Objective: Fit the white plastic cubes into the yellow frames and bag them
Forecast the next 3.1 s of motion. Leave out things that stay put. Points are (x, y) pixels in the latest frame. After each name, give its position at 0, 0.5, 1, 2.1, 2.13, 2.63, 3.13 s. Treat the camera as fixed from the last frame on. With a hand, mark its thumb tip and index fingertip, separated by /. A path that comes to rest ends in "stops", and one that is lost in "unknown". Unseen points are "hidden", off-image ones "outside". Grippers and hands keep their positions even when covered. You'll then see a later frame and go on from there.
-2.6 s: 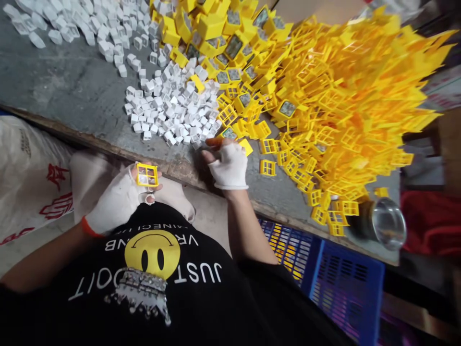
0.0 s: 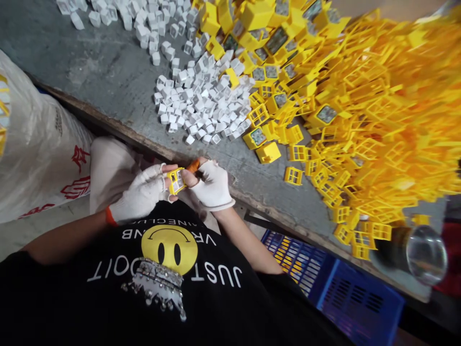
yellow four-cell frame: (176, 181) (163, 169) (166, 169) (177, 171) stops
yellow plastic housing: (269, 153) (269, 153) (269, 153) (198, 172) (197, 172) (195, 174) (191, 175)
white plastic cube: (179, 177) (167, 164) hidden hidden hidden hidden hidden
left hand: (172, 178)/(174, 168) (157, 163)/(162, 160) (169, 163)/(174, 159) (178, 164)/(185, 157) (177, 164)/(184, 158) (180, 166)/(183, 160) (178, 168)/(183, 157)
right hand: (174, 171)/(188, 180) (186, 142)/(191, 137) (161, 172)/(162, 167) (187, 191)/(186, 156) (187, 191)/(186, 156) (190, 191)/(188, 158) (186, 191)/(189, 167)

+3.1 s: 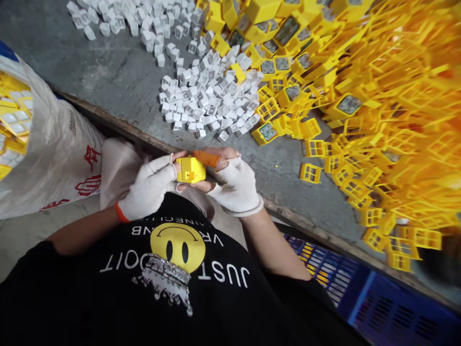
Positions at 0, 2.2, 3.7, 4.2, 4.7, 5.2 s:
yellow four-cell frame: hidden hidden (183, 176) (173, 160) (178, 170) (170, 160)
white plastic cube: hidden hidden hidden hidden (177, 174) (166, 165)
right hand: (189, 186)/(193, 164) (283, 87)/(282, 87) (190, 189)/(178, 189) (222, 139)/(224, 136) (185, 183)/(177, 173) (204, 135)/(200, 135)

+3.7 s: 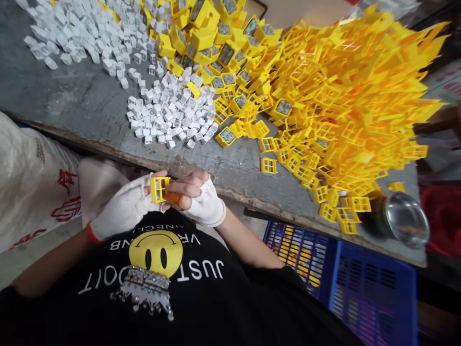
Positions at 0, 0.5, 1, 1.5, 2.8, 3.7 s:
yellow four-cell frame: (159, 189) (149, 176) (155, 183) (147, 175) (140, 186) (126, 179)
white plastic cube: hidden hidden (154, 188) (144, 180) (137, 190) (123, 184)
left hand: (152, 183)/(161, 174) (143, 168)/(151, 163) (150, 176)/(157, 170) (138, 167)/(147, 165) (132, 178)/(143, 179) (117, 173)/(126, 170)
right hand: (168, 200)/(158, 201) (193, 149)/(194, 146) (162, 195)/(153, 187) (176, 148)/(173, 148) (136, 177)/(150, 176) (151, 144)/(148, 139)

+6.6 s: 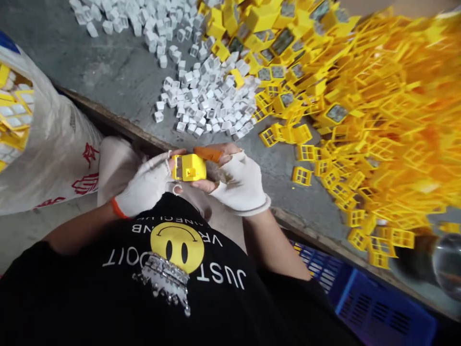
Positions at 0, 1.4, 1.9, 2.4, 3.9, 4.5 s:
yellow plastic housing: (193, 167) (168, 183) hidden hidden hidden hidden
left hand: (178, 159)/(185, 153) (174, 139)/(184, 128) unknown
right hand: (190, 186)/(194, 156) (154, 164)/(151, 144) unknown

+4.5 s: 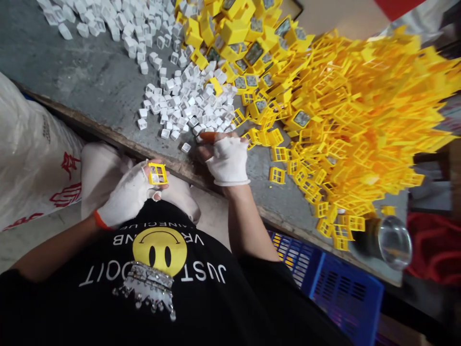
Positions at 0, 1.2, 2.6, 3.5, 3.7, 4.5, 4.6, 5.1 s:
yellow four-cell frame: (158, 174) (139, 169) (125, 170) (155, 162) (155, 164) (168, 174) (171, 175) (162, 177)
yellow plastic housing: (260, 107) (260, 107) (260, 107) hidden hidden (222, 159) (206, 165) (176, 176)
white plastic cube: (154, 179) (136, 174) (122, 176) (151, 167) (152, 168) (164, 179) (167, 180) hidden
left hand: (152, 165)/(159, 163) (132, 161)/(143, 163) (116, 161)/(128, 158) (154, 158)/(158, 156) (154, 159)/(157, 157) (166, 167)/(169, 162) (166, 168)/(172, 162) (164, 169)/(168, 166)
right hand: (198, 146)/(197, 139) (162, 142)/(157, 139) (144, 133)/(148, 135) (249, 100)/(258, 92) (251, 97)/(257, 79) (212, 163)/(223, 148) (192, 173)/(199, 148) (169, 193)/(167, 161)

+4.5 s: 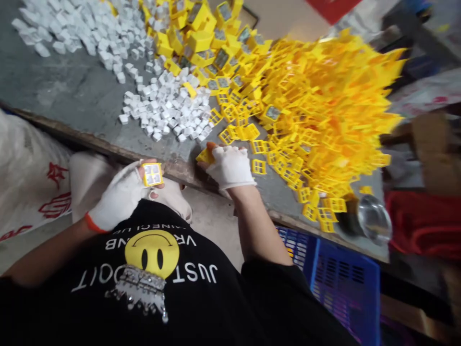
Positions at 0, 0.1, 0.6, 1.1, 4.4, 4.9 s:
yellow four-cell frame: (152, 174) (155, 175) (146, 178) (147, 182) hidden hidden
yellow four-cell frame: hidden hidden hidden hidden (163, 179) (138, 211)
yellow plastic housing: (205, 158) (187, 164) (152, 174) (154, 180) hidden hidden
left hand: (149, 168)/(153, 163) (148, 168)/(155, 163) (146, 169)/(152, 167) (148, 174)/(156, 169) (165, 174)/(171, 177) (139, 206)/(134, 209)
right hand: (197, 163)/(206, 148) (177, 173)/(183, 149) (154, 192)/(152, 163) (156, 193)/(152, 169) (164, 195)/(156, 166) (197, 139)/(195, 135)

